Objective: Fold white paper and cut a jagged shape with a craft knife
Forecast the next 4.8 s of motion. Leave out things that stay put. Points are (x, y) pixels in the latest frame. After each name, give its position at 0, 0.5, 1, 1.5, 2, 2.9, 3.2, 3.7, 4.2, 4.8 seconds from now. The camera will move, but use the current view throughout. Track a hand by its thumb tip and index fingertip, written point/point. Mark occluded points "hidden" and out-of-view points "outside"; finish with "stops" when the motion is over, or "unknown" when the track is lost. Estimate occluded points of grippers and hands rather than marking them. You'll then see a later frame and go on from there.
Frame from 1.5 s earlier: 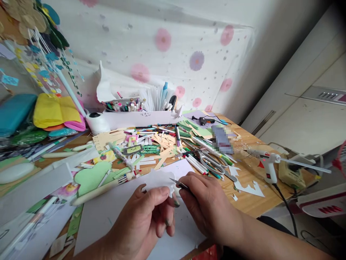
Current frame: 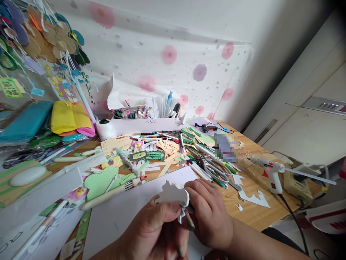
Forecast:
white jagged cutout: (173, 194) (170, 187) (165, 180) (168, 184) (170, 186) (170, 186) (167, 183) (173, 191) (165, 185) (166, 188)
black craft knife: (190, 208) (186, 197) (191, 191) (191, 194) (190, 197) (188, 194) (191, 189) (204, 205) (193, 187) (187, 192)
left hand: (182, 205)/(188, 231) (178, 194)/(187, 217) (173, 186)/(176, 209) (175, 190)/(180, 217) (178, 195)/(181, 226) (178, 192)/(183, 216) (178, 190)/(181, 210) (185, 201)/(185, 217) (177, 189)/(175, 199) (177, 191)/(175, 208)
right hand: (188, 202)/(179, 197) (187, 197)/(180, 196) (190, 200)/(187, 202) (189, 202)/(189, 211) (190, 204)/(188, 210) (188, 199)/(189, 208) (190, 195)/(189, 202) (187, 187)/(192, 199) (190, 194)/(192, 201) (187, 195)/(184, 201)

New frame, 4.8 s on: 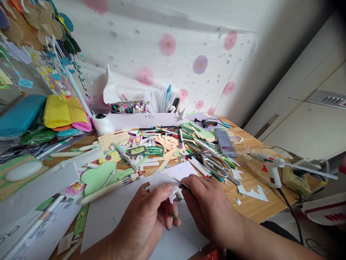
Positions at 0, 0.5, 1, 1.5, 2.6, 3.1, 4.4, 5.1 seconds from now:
white jagged cutout: (163, 183) (167, 186) (169, 190) (173, 197) (167, 182) (166, 182) (169, 186) (173, 189)
black craft knife: (184, 186) (188, 193) (188, 201) hidden (189, 191) (190, 194) (190, 196) (193, 201)
left hand: (174, 186)/(172, 203) (177, 190)/(174, 214) (179, 196)/(181, 224) (183, 205)/(182, 237) (171, 193)/(167, 215) (172, 193)/(173, 215) (179, 199)/(177, 222) (180, 201)/(179, 230)
right hand: (185, 190)/(182, 195) (188, 194)/(182, 194) (190, 201)/(184, 201) (189, 202)/(181, 200) (188, 200)/(187, 208) (188, 203)/(185, 209) (189, 205)/(187, 211) (191, 209)/(186, 210)

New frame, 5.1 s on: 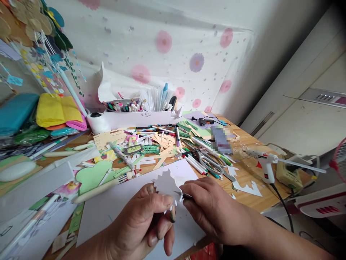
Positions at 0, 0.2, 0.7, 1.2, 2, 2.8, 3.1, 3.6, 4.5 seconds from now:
white jagged cutout: (167, 186) (168, 186) (166, 186) (167, 187) (169, 181) (197, 226) outside (206, 256) (186, 234)
black craft knife: (187, 196) (187, 197) (185, 197) (186, 198) (209, 206) (205, 174) (256, 254) (257, 255) (196, 183)
left hand: (173, 196)/(172, 224) (173, 197)/(173, 225) (172, 199)/(173, 228) (172, 201)/(177, 229) (176, 198)/(172, 207) (198, 249)/outside unknown
right hand: (185, 205)/(180, 206) (184, 203)/(180, 207) (183, 204)/(180, 209) (181, 208)/(178, 212) (185, 186)/(186, 187) (203, 180)/(203, 176) (235, 243)/(212, 227) (233, 253)/(216, 218) (197, 194)/(188, 182)

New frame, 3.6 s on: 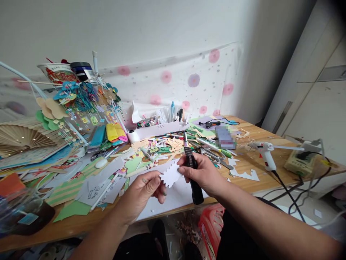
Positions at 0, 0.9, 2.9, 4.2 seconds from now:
white jagged cutout: (171, 174) (171, 177) hidden (202, 225)
black craft knife: (194, 176) (184, 161) (192, 148) (195, 155)
white tissue wipe: (185, 171) (185, 171) (159, 149) (165, 153)
left hand: (163, 180)/(167, 189) (173, 177)/(172, 170) (153, 149)/(149, 150) (158, 152)/(160, 151)
right hand: (177, 169)/(180, 166) (186, 168)/(181, 162) (196, 157)/(196, 158) (171, 205)/(175, 205)

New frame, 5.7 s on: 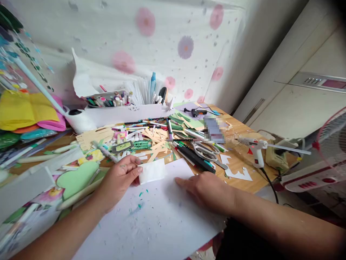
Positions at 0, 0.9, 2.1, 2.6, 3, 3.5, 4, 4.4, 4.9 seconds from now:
white jagged cutout: hidden (187, 192) (187, 192) (187, 192) (187, 192) (187, 192) (196, 190) (171, 194) (169, 193)
white tissue wipe: (152, 171) (160, 177) outside outside outside (159, 209) (160, 194) (152, 210) (155, 212)
left hand: (145, 165)/(141, 165) (147, 172)/(145, 166) outside unknown
right hand: (192, 191)/(178, 183) (178, 169)/(175, 170) (191, 220)/(195, 209) outside (249, 259)/outside (192, 196)/(187, 175) (205, 194)/(195, 185) (180, 194)/(173, 190) (179, 190)/(173, 181)

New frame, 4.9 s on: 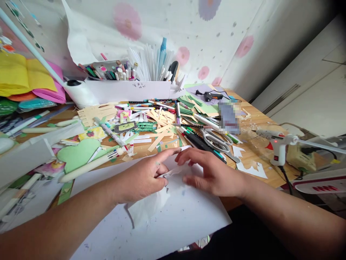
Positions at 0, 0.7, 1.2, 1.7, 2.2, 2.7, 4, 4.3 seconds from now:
white tissue wipe: (154, 199) (172, 191) (172, 193) (171, 190) (188, 189) (189, 185) (186, 185) (186, 185)
left hand: (168, 181)/(176, 150) (168, 181)/(177, 184) (166, 184)/(175, 184) (152, 194)/(144, 196) (176, 183)/(179, 167) (169, 196)/(182, 199) (160, 199)/(172, 205) (161, 199)/(173, 204)
right hand: (183, 180)/(177, 169) (195, 175)/(189, 171) (192, 191)/(185, 185) (193, 190)/(187, 189) (202, 177)/(192, 178) (200, 175)/(193, 174) (200, 187)/(191, 180) (202, 185)/(191, 179)

